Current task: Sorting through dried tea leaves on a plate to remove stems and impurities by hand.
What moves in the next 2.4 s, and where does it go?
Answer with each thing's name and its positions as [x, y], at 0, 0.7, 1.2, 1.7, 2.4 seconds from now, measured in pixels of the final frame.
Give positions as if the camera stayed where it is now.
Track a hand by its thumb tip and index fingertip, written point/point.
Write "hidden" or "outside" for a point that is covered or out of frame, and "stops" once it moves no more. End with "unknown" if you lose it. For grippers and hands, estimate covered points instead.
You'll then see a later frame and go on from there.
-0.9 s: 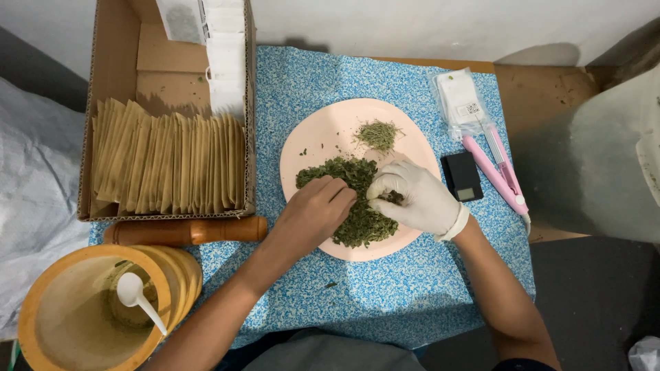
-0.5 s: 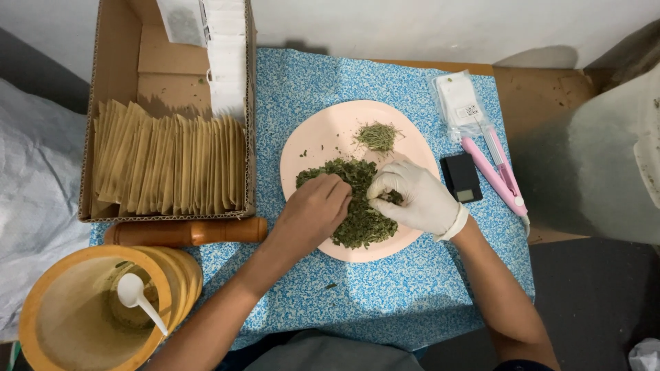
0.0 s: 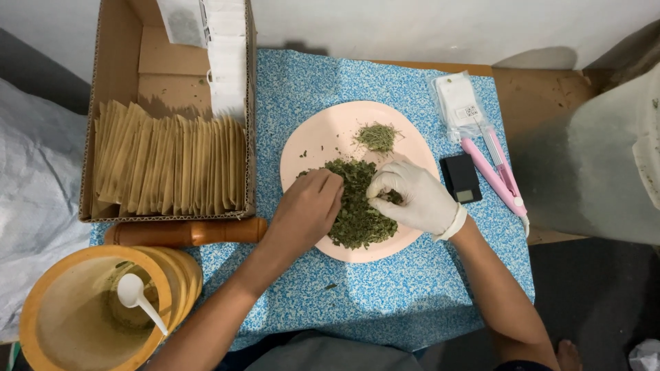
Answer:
left hand: [341, 190]/[338, 193] [348, 199]/[348, 200] [343, 194]/[343, 193] [353, 198]/[354, 199] [359, 205]/[359, 206]

